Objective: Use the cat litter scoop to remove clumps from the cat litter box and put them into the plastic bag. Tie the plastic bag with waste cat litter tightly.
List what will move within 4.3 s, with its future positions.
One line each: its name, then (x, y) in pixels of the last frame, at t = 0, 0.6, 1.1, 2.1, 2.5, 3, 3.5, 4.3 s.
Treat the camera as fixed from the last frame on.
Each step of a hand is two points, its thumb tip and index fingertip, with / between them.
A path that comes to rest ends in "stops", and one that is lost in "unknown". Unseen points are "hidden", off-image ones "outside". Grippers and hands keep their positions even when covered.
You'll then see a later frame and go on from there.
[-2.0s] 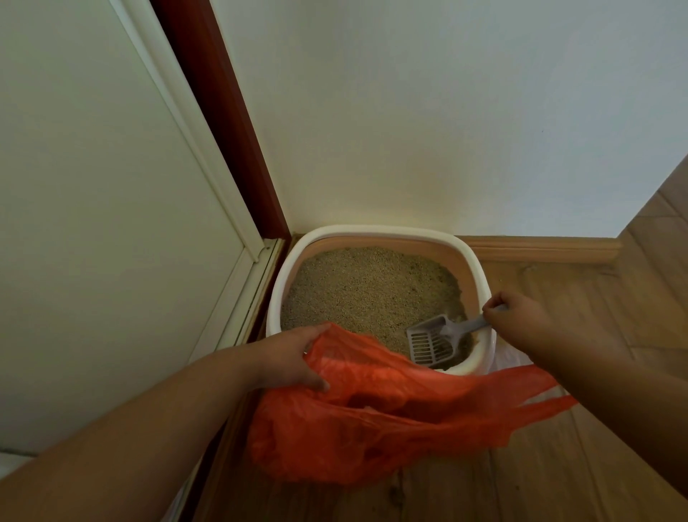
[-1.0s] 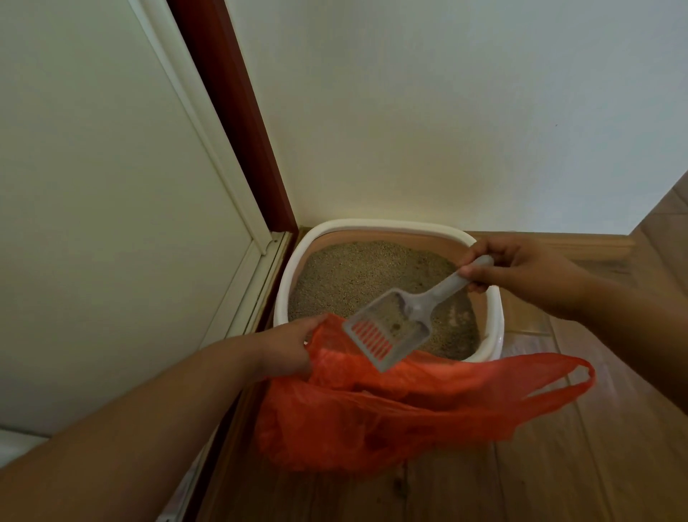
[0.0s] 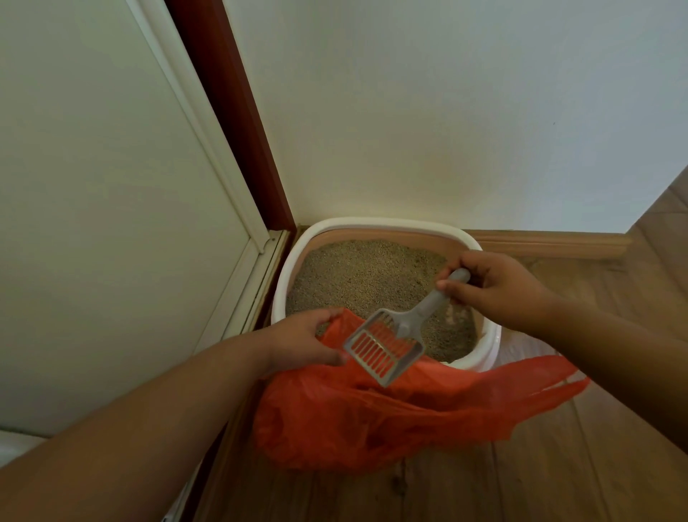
red plastic bag: (371, 409) (373, 396) (366, 394) (339, 399) (345, 366) (393, 331) (412, 305) (398, 344)
gray slotted litter scoop: (400, 332) (438, 297) (458, 318) stops
left hand: (346, 361)/(346, 307) (317, 370)/(336, 299) (318, 361)/(330, 293) (327, 331)/(326, 322) (337, 284)/(359, 245) (310, 202)/(335, 167) (346, 166)/(348, 104) (459, 180)/(483, 198)
right hand: (442, 286)/(441, 283) (502, 285)/(499, 288) (481, 330)/(508, 304) (441, 325)/(434, 308) (466, 263)/(451, 240) (480, 191)/(485, 148) (540, 116)/(528, 108) (444, 163)/(435, 168)

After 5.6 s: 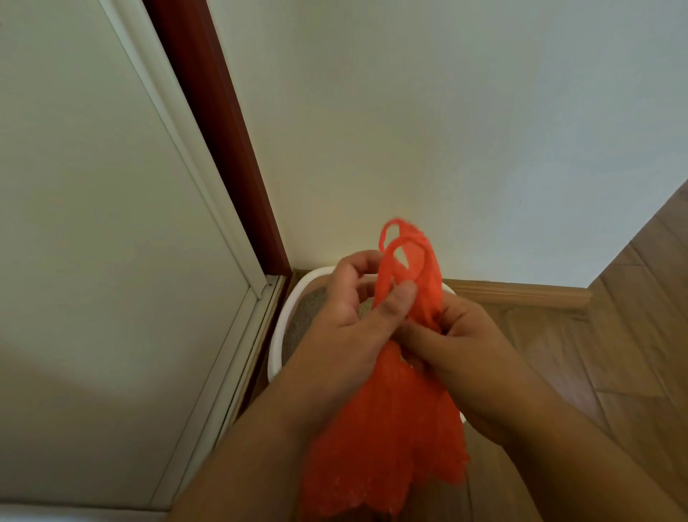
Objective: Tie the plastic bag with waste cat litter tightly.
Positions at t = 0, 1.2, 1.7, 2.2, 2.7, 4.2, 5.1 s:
red plastic bag: (389, 425) (399, 415) (396, 400) (400, 444) (395, 427) (381, 407) (387, 412)
left hand: (417, 287)/(401, 258) (394, 293)/(419, 313) (319, 245)/(349, 264) (415, 317)/(448, 266) (420, 311)/(420, 324) (398, 293)/(384, 306) (387, 294)/(399, 290)
right hand: (395, 310)/(381, 317) (435, 318)/(424, 318) (492, 274)/(470, 242) (394, 327)/(374, 332) (422, 276)/(393, 317) (395, 318)/(398, 287) (402, 315)/(379, 303)

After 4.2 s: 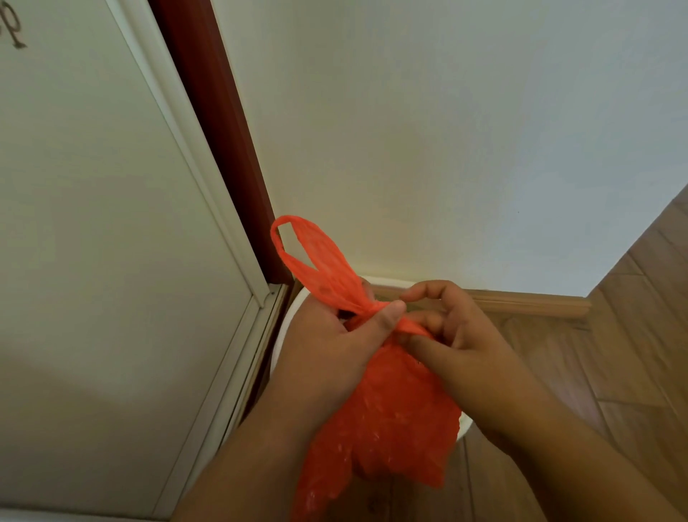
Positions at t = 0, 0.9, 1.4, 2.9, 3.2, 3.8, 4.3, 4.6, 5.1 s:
red plastic bag: (385, 411) (391, 416) (393, 411) (393, 423) (409, 433) (394, 433) (401, 450) (390, 452) (389, 448)
left hand: (400, 300)/(387, 313) (390, 301)/(402, 297) (359, 275)/(395, 292) (309, 260)/(345, 258) (346, 278)/(370, 299) (344, 287)/(348, 255) (415, 366)/(426, 270) (416, 347)/(422, 287) (424, 339)/(423, 316)
right hand: (398, 324)/(400, 294) (405, 321)/(383, 309) (435, 286)/(398, 304) (431, 310)/(411, 309) (443, 294)/(431, 303) (454, 297)/(428, 297) (417, 314)/(386, 319) (433, 315)/(396, 324) (425, 311)/(395, 308)

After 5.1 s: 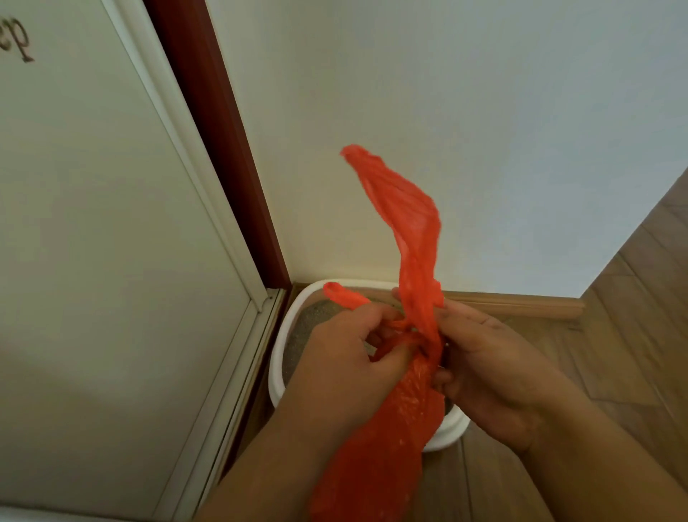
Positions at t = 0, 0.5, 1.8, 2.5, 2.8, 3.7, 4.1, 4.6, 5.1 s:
red plastic bag: (385, 443) (409, 431) (405, 409) (392, 407) (395, 412) (386, 420) (396, 417) (416, 379) (427, 372)
left hand: (417, 338)/(417, 316) (422, 348)/(398, 352) (418, 340)/(409, 329) (366, 319)/(381, 315) (372, 316)/(391, 320) (404, 326)/(404, 332) (405, 321)/(407, 324) (445, 367)/(410, 287) (433, 366)/(409, 297)
right hand: (418, 311)/(389, 309) (429, 321)/(460, 329) (416, 326)/(410, 344) (469, 303)/(459, 299) (416, 332)/(408, 303) (414, 366)/(400, 324) (415, 337)/(398, 316) (443, 304)/(430, 282) (440, 313)/(444, 297)

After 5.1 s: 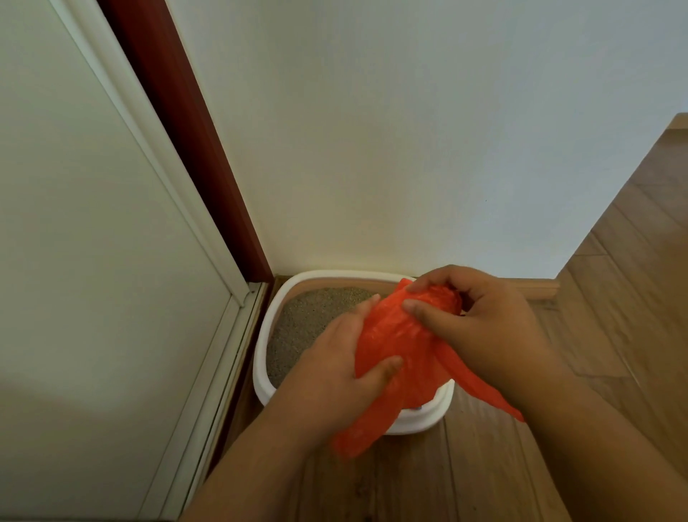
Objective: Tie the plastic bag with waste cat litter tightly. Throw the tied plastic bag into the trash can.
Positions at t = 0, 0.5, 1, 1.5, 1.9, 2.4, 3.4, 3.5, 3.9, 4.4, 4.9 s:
red plastic bag: (398, 361) (409, 338) outside hidden hidden hidden hidden hidden hidden hidden hidden
left hand: (403, 355)/(380, 288) (386, 298)/(393, 290) outside unknown
right hand: (408, 302)/(412, 287) (423, 266)/(425, 256) outside unknown

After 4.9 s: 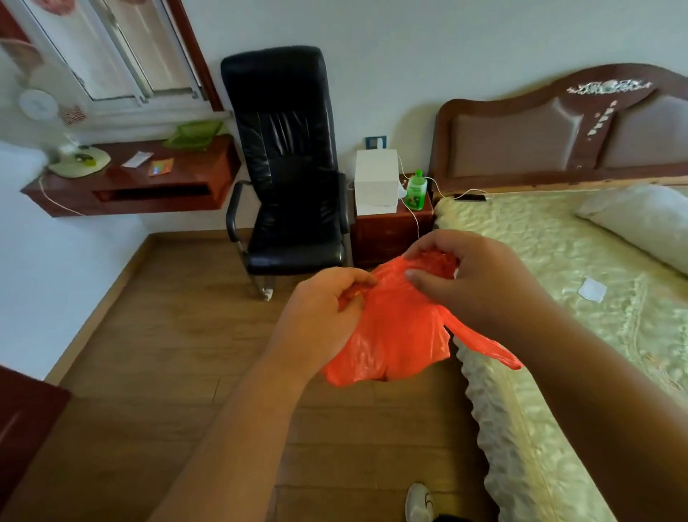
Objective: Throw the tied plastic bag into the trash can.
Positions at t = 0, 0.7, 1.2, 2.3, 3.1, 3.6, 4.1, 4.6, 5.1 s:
red plastic bag: (393, 325) (379, 193) (361, 161) (376, 190) (376, 258) (379, 281) (380, 285) (382, 288) (376, 289)
left hand: (363, 294)/(379, 276) (360, 176)/(370, 163) (350, 148)/(359, 140) (365, 189)/(372, 184) (366, 259)/(371, 256) (371, 281)/(374, 279) (380, 296)/(374, 285) (389, 291)/(385, 286) (376, 290)/(376, 287)
right hand: (409, 274)/(402, 259) (389, 159)/(386, 149) (373, 135)/(371, 126) (384, 179)/(379, 173) (384, 252)/(378, 247) (386, 276)/(382, 270) (386, 278)/(382, 274) (385, 283)/(383, 278) (380, 284)/(375, 282)

